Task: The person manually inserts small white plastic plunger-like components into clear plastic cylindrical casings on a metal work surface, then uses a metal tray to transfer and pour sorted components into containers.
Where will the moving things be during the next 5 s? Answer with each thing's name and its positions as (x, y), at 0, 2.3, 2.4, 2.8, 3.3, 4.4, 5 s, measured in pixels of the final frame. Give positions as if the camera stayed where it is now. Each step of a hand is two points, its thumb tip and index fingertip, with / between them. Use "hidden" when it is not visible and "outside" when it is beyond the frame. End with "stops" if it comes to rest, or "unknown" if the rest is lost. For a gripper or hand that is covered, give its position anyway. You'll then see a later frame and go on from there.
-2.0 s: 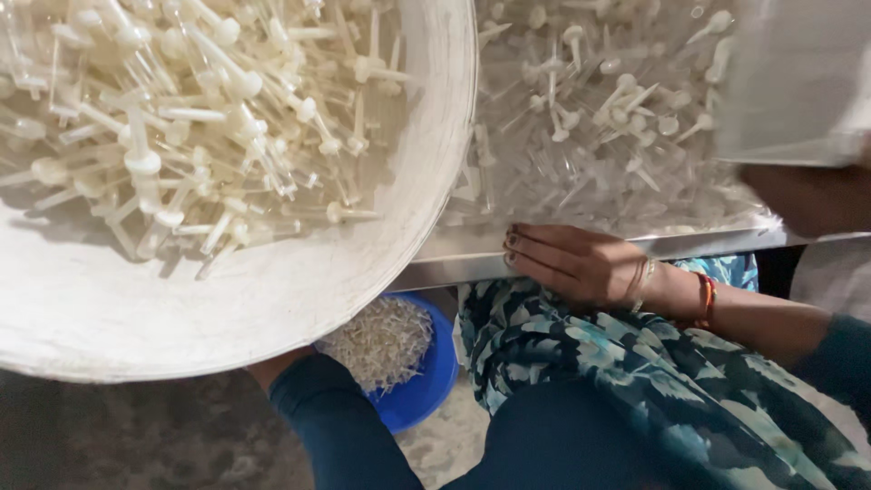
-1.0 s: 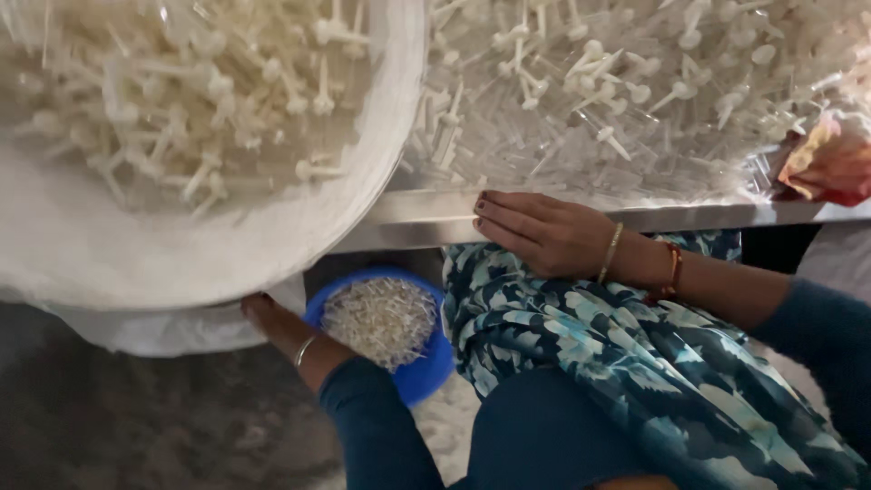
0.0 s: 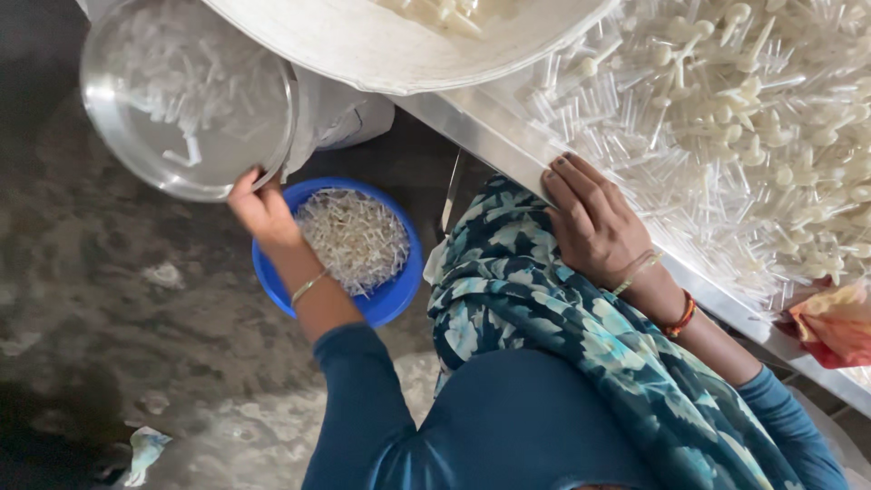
round steel tray: (188, 95) outside outside outside (754, 420) hidden hidden
left hand: (254, 166)/(244, 158) (658, 134)/(648, 73) (665, 132)/(701, 110) (792, 285)/(781, 176) (868, 279)/outside (795, 337)/(827, 294) (814, 357)/(849, 319)

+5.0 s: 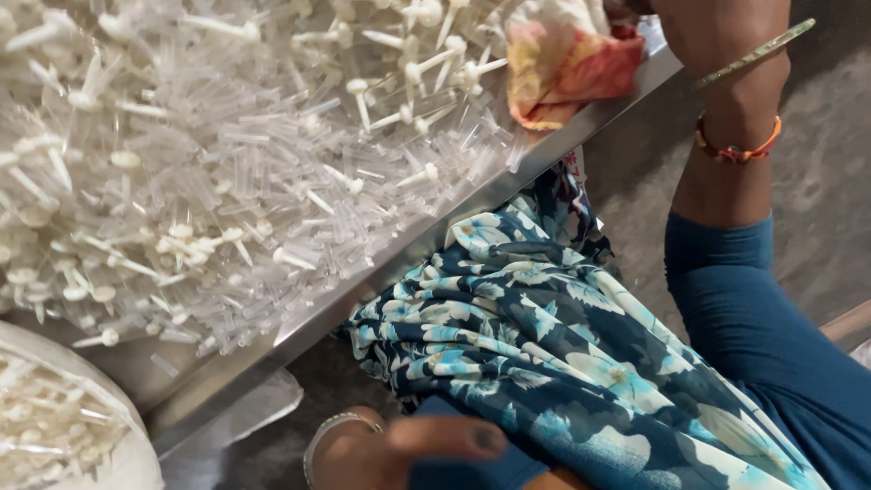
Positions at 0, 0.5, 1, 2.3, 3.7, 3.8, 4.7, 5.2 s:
red and yellow cloth: (572, 61) (515, 90) (558, 59) stops
small bunch of white plastic plungers: hidden hidden hidden (309, 279) (398, 305) (399, 305) (413, 300) (412, 304)
clear plastic casing: hidden hidden hidden hidden (366, 159) (374, 174) (429, 281) (430, 284)
left hand: (392, 315)/(349, 272) (387, 172)/(381, 143) (365, 131)/(349, 94) (338, 269)/(338, 251) (432, 295)/(408, 291) (434, 294)/(411, 292) (444, 297)/(401, 259) (441, 301)/(397, 261)

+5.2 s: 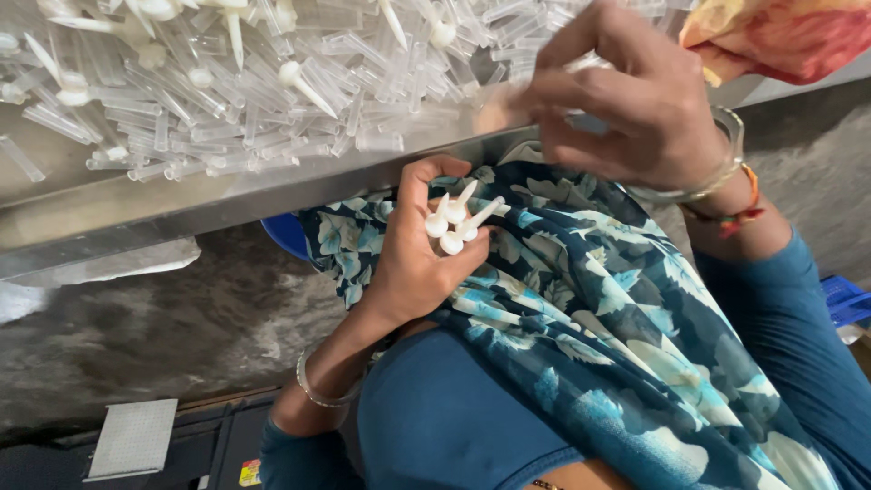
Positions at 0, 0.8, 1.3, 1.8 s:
small bunch of white plastic plungers: (452, 225) (466, 225) (468, 232) (465, 235)
clear plastic casing: (486, 212) (499, 216) (498, 225) (496, 225)
right hand: (529, 95)/(518, 65) (523, 116)/(501, 102) (525, 196)/(518, 183) (498, 189)/(488, 165)

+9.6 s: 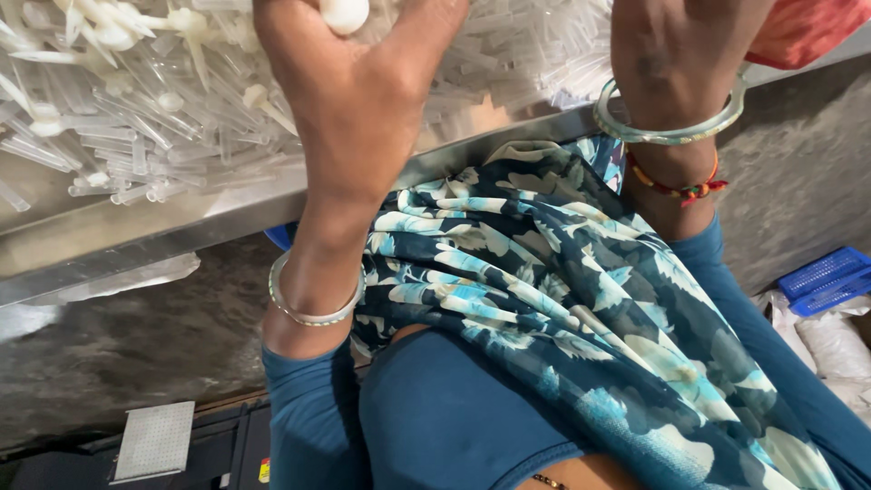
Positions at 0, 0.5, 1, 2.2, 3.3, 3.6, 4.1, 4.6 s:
large bunch of white plastic plungers: (344, 12) (485, 12) (370, 16) (426, 147) (383, 202) (400, 208) (402, 207) (391, 198)
clear plastic casing: hidden hidden hidden hidden (476, 121) (464, 182) (460, 200) (456, 175)
left hand: outside (489, 1)/outside (487, 13)/outside (485, 186)/(449, 112) (439, 224)/(376, 157) (449, 229)/(403, 164) (449, 226)/(400, 165) (443, 221)/(392, 155)

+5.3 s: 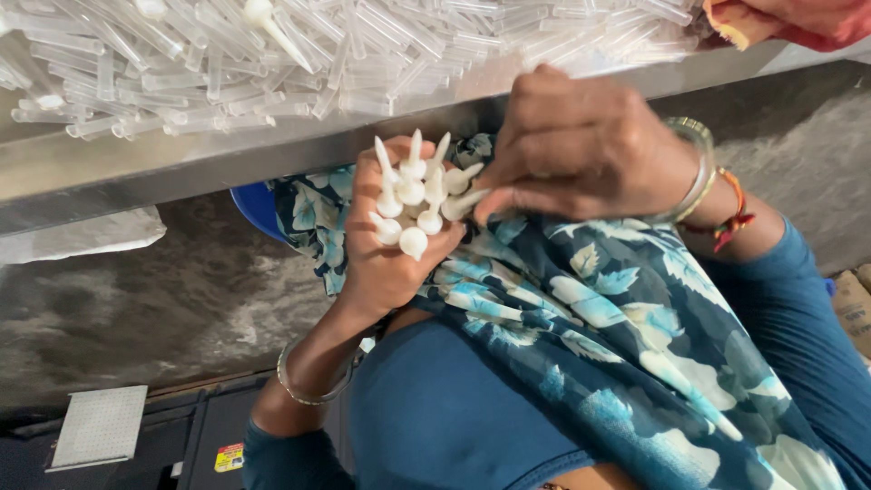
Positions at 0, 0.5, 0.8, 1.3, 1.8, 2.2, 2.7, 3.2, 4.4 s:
large bunch of white plastic plungers: (416, 200) (410, 193) (416, 196) (428, 201) (421, 198) (448, 216) (433, 208) (433, 207) (457, 222)
clear plastic casing: (471, 200) (473, 188) (479, 194) (475, 202) (490, 198) (507, 226) (497, 216) (495, 216) (513, 231)
clear plastic casing: hidden (478, 172) (481, 178) (487, 180) (492, 182) (507, 206) (495, 200) (492, 201) (514, 211)
clear plastic casing: hidden hidden (493, 157) (476, 175) (478, 173) (483, 182) (489, 192) (490, 192) hidden
clear plastic casing: hidden hidden hidden hidden hidden (473, 168) (466, 161) (466, 162) (496, 181)
left hand: (460, 226)/(421, 153) (460, 221)/(415, 147) (461, 221)/(419, 148) (463, 220)/(429, 158) (466, 225)/(429, 152) (469, 235)/(442, 142) (464, 237)/(429, 128) (467, 239)/(433, 132) (475, 235)/(458, 136)
right hand: (495, 204)/(496, 181) (545, 22)/outside (528, 159)/(517, 137) (498, 180)/(499, 155) (525, 60)/(516, 36) (501, 179)/(504, 162) (519, 49)/(511, 30) (521, 34)/(488, 12) (524, 80)/(509, 76)

